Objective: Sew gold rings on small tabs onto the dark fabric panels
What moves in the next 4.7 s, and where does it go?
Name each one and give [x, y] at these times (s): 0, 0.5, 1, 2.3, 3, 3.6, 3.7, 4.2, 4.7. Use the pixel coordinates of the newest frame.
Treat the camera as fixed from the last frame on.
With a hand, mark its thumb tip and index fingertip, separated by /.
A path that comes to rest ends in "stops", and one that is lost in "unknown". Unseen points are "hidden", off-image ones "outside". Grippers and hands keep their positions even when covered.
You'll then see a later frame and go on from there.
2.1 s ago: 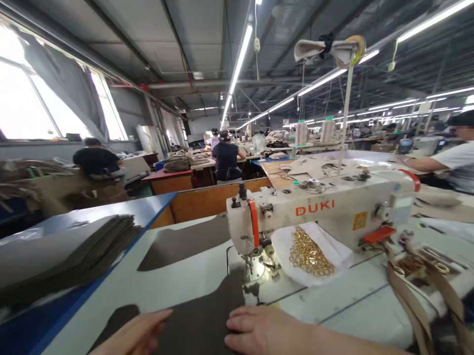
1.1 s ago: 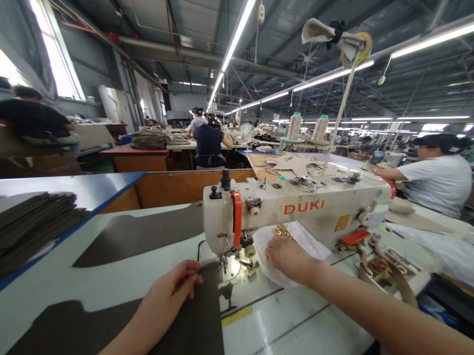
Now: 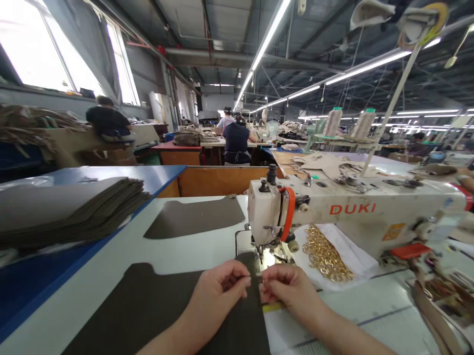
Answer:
gold ring: [260, 279] [259, 275] [259, 280] [261, 282] [254, 284] [253, 289] [254, 288] [255, 283] [254, 283]
small dark fabric tab: [251, 279] [252, 281] [256, 281] [259, 287] [249, 289] [252, 292] [253, 291] [254, 285] [255, 283]
left hand: [249, 283]/[250, 287] [249, 284]/[249, 290] [249, 285]/[252, 297] [254, 286]/[253, 286] [259, 289]/[252, 287] [246, 302]/[246, 297] [248, 301]/[245, 297] [256, 292]/[250, 285] [250, 287]/[245, 286]
right hand: [258, 283]/[258, 283] [261, 285]/[258, 274] [261, 282]/[260, 280] [262, 283]/[257, 279] [253, 284]/[258, 286] [256, 297]/[259, 298] [258, 291]/[260, 299] [256, 289]/[261, 294] [259, 288]/[258, 288]

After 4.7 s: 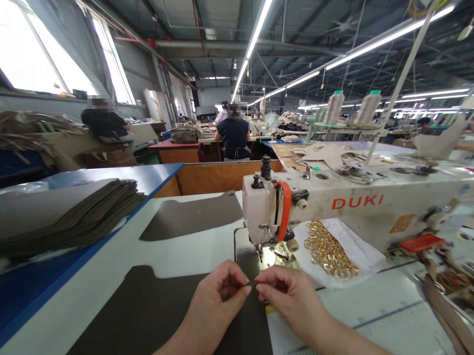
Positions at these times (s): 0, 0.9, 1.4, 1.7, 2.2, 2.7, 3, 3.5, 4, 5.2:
dark fabric panel: [169, 316] [169, 316] [169, 316] [169, 316] [169, 316] [169, 316] [169, 316] [172, 328] [173, 327] [168, 334]
small dark fabric tab: [253, 284] [259, 284] [261, 282] [261, 276] [261, 282] stops
left hand: [248, 289]/[242, 288] [242, 298]/[248, 282] [257, 284]/[261, 295] [256, 283]/[259, 294] [257, 282]/[260, 294] [257, 282]/[260, 293] [256, 281]/[258, 292] [254, 280]/[258, 292] [257, 280]/[261, 289] [253, 280]/[258, 290]
right hand: [257, 290]/[256, 289] [258, 284]/[266, 290] [259, 280]/[265, 286] [264, 276]/[264, 284] [268, 286]/[267, 294] [273, 295]/[266, 298] outside/[278, 346] [262, 327]/[262, 329] [263, 329]/[261, 329] [262, 328]/[255, 318]

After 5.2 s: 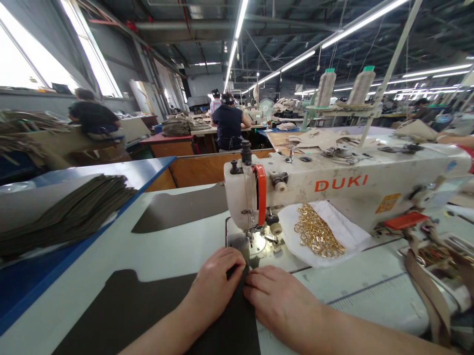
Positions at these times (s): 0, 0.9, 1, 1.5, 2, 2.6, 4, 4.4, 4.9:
dark fabric panel: [159, 318] [155, 321] [154, 321] [168, 298] [179, 274] [182, 270] [179, 280] [173, 288] [178, 282]
small dark fabric tab: [246, 267] [244, 265] [244, 265] [250, 256] [250, 243] [251, 242] [251, 242] [249, 246] [250, 252]
left hand: [241, 264]/[245, 273] [240, 268]/[247, 274] [240, 269]/[248, 276] [247, 258]/[253, 266] [247, 242]/[251, 250] [247, 238]/[253, 245] [246, 241]/[251, 246] [247, 249]/[249, 260] [242, 252]/[245, 255]
right hand: [249, 306]/[243, 298] [251, 293]/[247, 286] [250, 293]/[247, 286] [256, 276]/[256, 276] [258, 262]/[256, 263] [258, 261]/[255, 260] [255, 277]/[252, 274] [253, 300]/[248, 288] [250, 295]/[252, 291]

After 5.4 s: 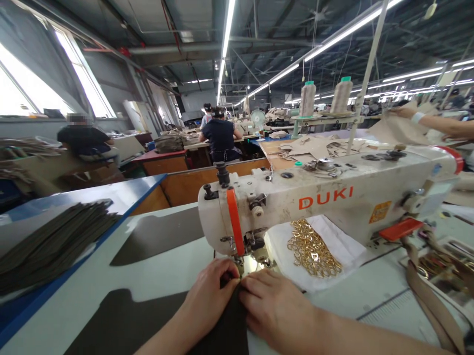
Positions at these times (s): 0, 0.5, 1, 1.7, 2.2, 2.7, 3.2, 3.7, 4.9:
dark fabric panel: [154, 330] [149, 336] [147, 338] [152, 333] [150, 335] [159, 321] [159, 322] [154, 329] [155, 326]
small dark fabric tab: [241, 279] [240, 280] [240, 281] [240, 281] [240, 280] [241, 267] stops
left hand: [233, 281]/[235, 284] [236, 281]/[241, 289] [234, 283]/[243, 292] [233, 285]/[242, 288] [235, 283]/[243, 288] [238, 268]/[243, 277] [237, 265]/[242, 273] [232, 276]/[240, 270] [226, 279]/[241, 271]
right hand: [243, 318]/[241, 304] [243, 314]/[243, 303] [245, 311]/[244, 305] [243, 311]/[242, 302] [245, 311]/[243, 303] [250, 294]/[244, 287] [251, 292]/[244, 285] [248, 305]/[243, 299] [249, 298]/[244, 293]

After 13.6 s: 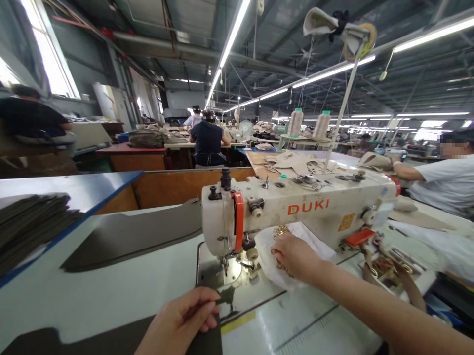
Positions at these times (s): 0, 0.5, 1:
right hand: [279, 253]/[279, 259] [272, 257]/[273, 260] [273, 255]/[269, 261]

